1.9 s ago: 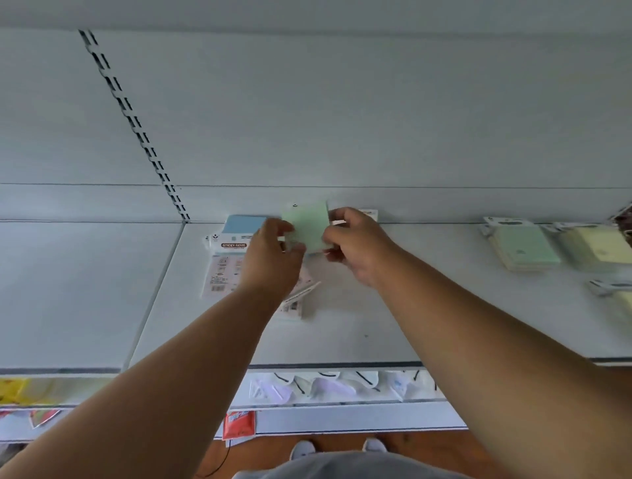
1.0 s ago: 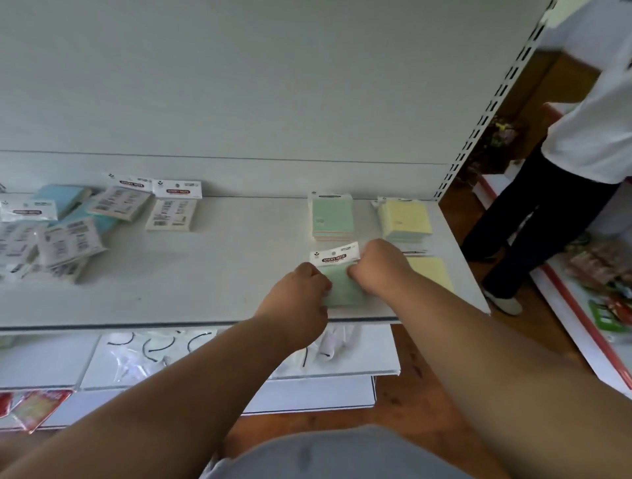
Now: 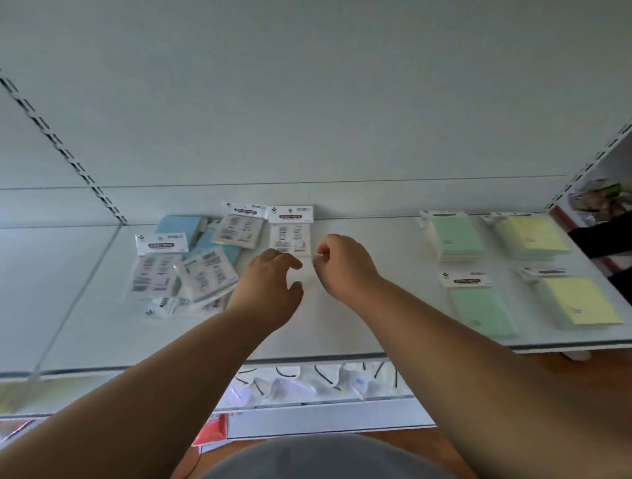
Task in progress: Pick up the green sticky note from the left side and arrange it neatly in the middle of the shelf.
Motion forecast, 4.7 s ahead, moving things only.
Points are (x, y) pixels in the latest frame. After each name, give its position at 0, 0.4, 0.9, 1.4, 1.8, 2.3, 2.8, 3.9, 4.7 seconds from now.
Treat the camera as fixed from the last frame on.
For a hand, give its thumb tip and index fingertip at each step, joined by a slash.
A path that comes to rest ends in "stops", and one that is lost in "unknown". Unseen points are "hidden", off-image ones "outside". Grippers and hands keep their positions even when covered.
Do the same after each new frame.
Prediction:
green sticky note pack: (290, 234) (283, 228) (284, 232) (354, 270) (474, 293) (482, 305) (486, 299) (486, 299) hidden
green sticky note pack: (239, 228) (239, 228) (239, 228) (239, 228) (239, 228) (239, 228) (239, 228) (262, 229) (479, 293)
left hand: (297, 282)/(299, 262) (290, 262)/(280, 233) (286, 252)/(281, 240) (345, 284)/(334, 260) (473, 319)/(452, 285) (484, 328)/(465, 297) (390, 309)/(382, 282) (245, 245)/(239, 233) (477, 321)/(458, 285)
right hand: (317, 254)/(321, 251) (299, 251)/(282, 244) (310, 251)/(291, 238) (378, 258)/(380, 252) (488, 276)/(490, 270) (498, 286)/(500, 279) (397, 267)/(403, 266) (278, 224)/(275, 229) (502, 277)/(499, 281)

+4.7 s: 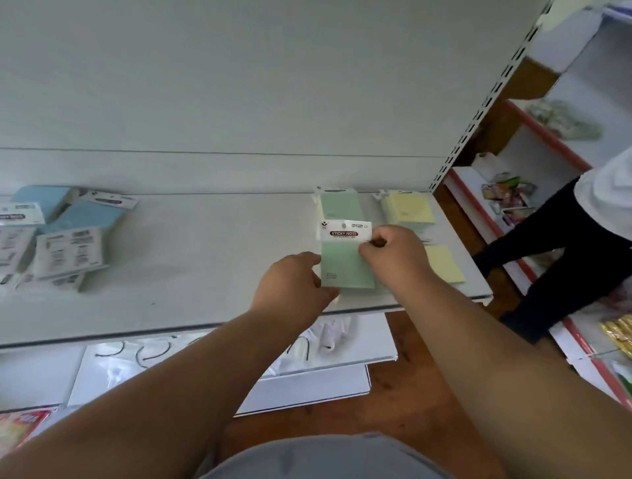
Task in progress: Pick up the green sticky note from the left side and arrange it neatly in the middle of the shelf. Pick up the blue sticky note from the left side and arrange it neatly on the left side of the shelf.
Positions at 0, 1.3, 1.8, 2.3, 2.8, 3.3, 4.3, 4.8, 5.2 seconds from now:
green sticky note pack: (69, 252) (69, 252) (53, 240) (175, 257) (361, 263) stops
blue sticky note pack: (87, 216) (87, 216) (87, 216) (87, 216) (87, 216) (87, 216) (92, 219) (146, 211) (255, 219)
left hand: (334, 283)/(325, 252) (110, 269)/(104, 240) (13, 256)/(12, 248) (144, 262)/(140, 260) (337, 254)/(331, 254) (349, 267)/(331, 253) (49, 245)/(53, 215) (88, 225)/(94, 206) (221, 230)/(228, 214)
right hand: (364, 244)/(363, 248) (147, 243)/(157, 243) (87, 228)/(94, 213) (185, 235)/(191, 235) (373, 244)/(379, 244) (373, 251)/(383, 244) (92, 222)/(94, 225) (142, 204)/(142, 205) (258, 213)/(266, 215)

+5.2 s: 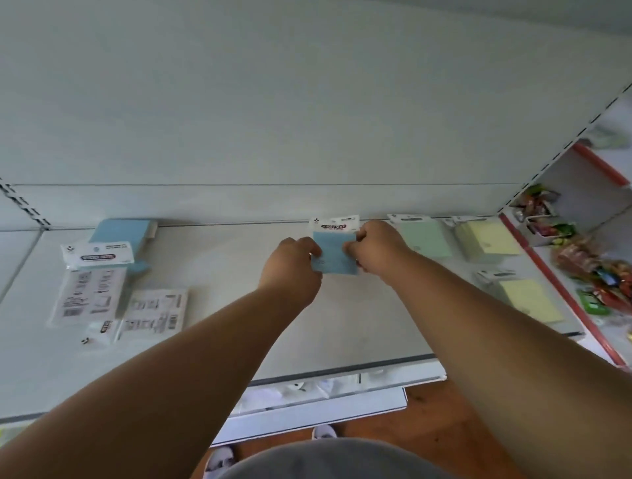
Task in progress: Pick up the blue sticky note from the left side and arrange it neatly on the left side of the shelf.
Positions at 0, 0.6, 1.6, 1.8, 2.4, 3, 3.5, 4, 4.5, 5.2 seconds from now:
green sticky note pack: (150, 314) (150, 314) (150, 314) (150, 314) (150, 314) (150, 314) (146, 316) (126, 273) (359, 290) (452, 242)
blue sticky note pack: (90, 290) (90, 290) (86, 272) (128, 253) (362, 316) (366, 308) stops
left hand: (314, 267)/(317, 249) (311, 278)/(302, 264) (26, 270)/(44, 247) (64, 253)/(81, 229) (342, 322)/(333, 302) (319, 325)/(312, 305) (151, 319)/(130, 300) (126, 307)/(132, 281) (339, 307)/(340, 299) (435, 256)/(425, 248)
right hand: (345, 247)/(353, 249) (321, 248)/(330, 243) (128, 252)/(119, 240) (154, 242)/(163, 258) (372, 294)/(373, 283) (335, 300)/(340, 290) (177, 296)/(169, 300) (176, 266)/(187, 282) (379, 279)/(388, 291) (460, 230)/(473, 235)

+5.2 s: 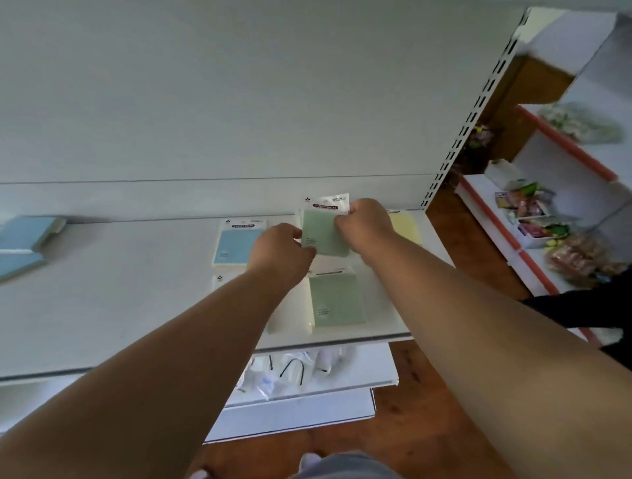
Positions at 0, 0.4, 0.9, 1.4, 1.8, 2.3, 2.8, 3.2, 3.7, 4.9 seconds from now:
blue sticky note pack: (27, 233) (27, 233) (27, 233) (27, 233) (36, 230) (114, 243) (238, 238) (239, 243) stops
blue sticky note pack: (16, 265) (16, 265) (16, 265) (16, 265) (16, 265) (16, 265) (16, 265) (16, 265) (16, 265) (242, 304)
left hand: (310, 245)/(306, 238) (309, 235)/(295, 229) (255, 247)/(252, 233) (19, 254)/(25, 238) outside (84, 261)/(80, 250) (218, 260)/(223, 232) (213, 252)/(221, 231) (40, 268)/(53, 250) (214, 319)/(211, 322)
right hand: (345, 219)/(350, 223) (340, 214)/(344, 210) (265, 210)/(271, 210) (47, 235)/(55, 241) (18, 229)/(42, 235) (106, 257)/(125, 225) (243, 229)/(251, 224) (250, 225)/(263, 203) (66, 238)/(82, 233) (249, 285)/(263, 284)

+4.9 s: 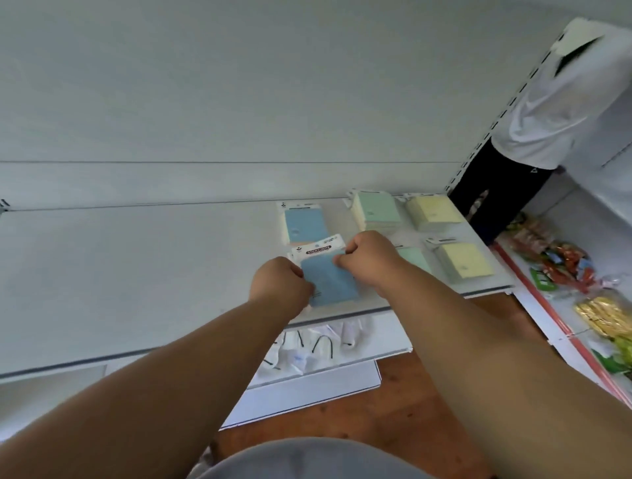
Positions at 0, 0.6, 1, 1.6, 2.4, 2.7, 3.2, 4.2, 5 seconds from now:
blue sticky note pack: (305, 223) (305, 223) (290, 223) (140, 232) (82, 224) (78, 226) (89, 233) stops
left hand: (307, 289)/(306, 292) (282, 244)/(272, 233) (277, 230)/(273, 222) (105, 240)/(103, 234) (43, 228)/(42, 237) (31, 227)/(47, 211) (42, 238)/(56, 242) (61, 254)/(68, 230) (235, 283)/(239, 268)
right hand: (334, 258)/(344, 257) (314, 223)/(320, 222) (306, 223)/(307, 224) (163, 234)/(169, 230) (105, 221)/(114, 231) (85, 214)/(106, 196) (113, 228)/(118, 231) (102, 251)/(117, 234) (265, 259)/(270, 243)

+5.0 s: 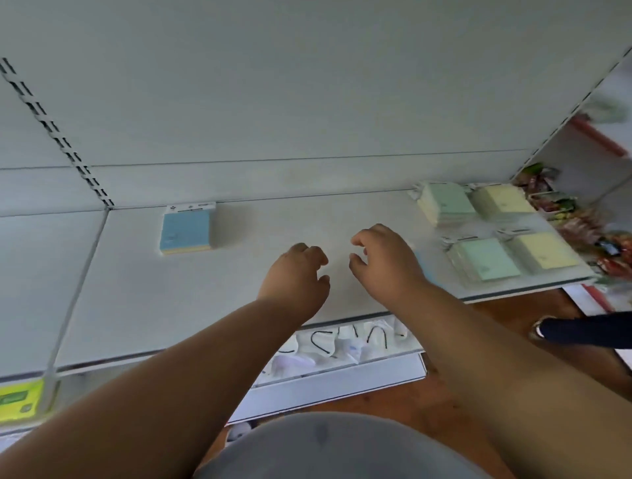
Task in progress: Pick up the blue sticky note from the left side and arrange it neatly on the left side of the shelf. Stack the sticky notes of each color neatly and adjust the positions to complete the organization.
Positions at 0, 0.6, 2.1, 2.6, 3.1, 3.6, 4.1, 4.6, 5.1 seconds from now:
blue sticky note pack: (425, 269) (382, 268) (190, 303) (191, 303) (173, 302) stops
stack of green sticky note packs: (448, 201) (448, 201) (448, 201) (448, 201) (448, 201) (448, 201) (444, 196) (422, 199) (332, 212)
left hand: (325, 275)/(326, 260) (373, 280)/(357, 266) (153, 320)/(153, 314) (144, 325)/(152, 315) (223, 281)/(234, 259) (422, 248)/(426, 232) (437, 211)/(438, 212) (421, 217)/(414, 212) (317, 238)/(312, 203)
right hand: (352, 251)/(353, 236) (404, 262)/(402, 255) (202, 304)/(207, 316) (206, 302)/(210, 313) (264, 251)/(271, 229) (439, 221)/(439, 206) (450, 205)/(455, 209) (432, 206)/(437, 204) (346, 229)/(335, 199)

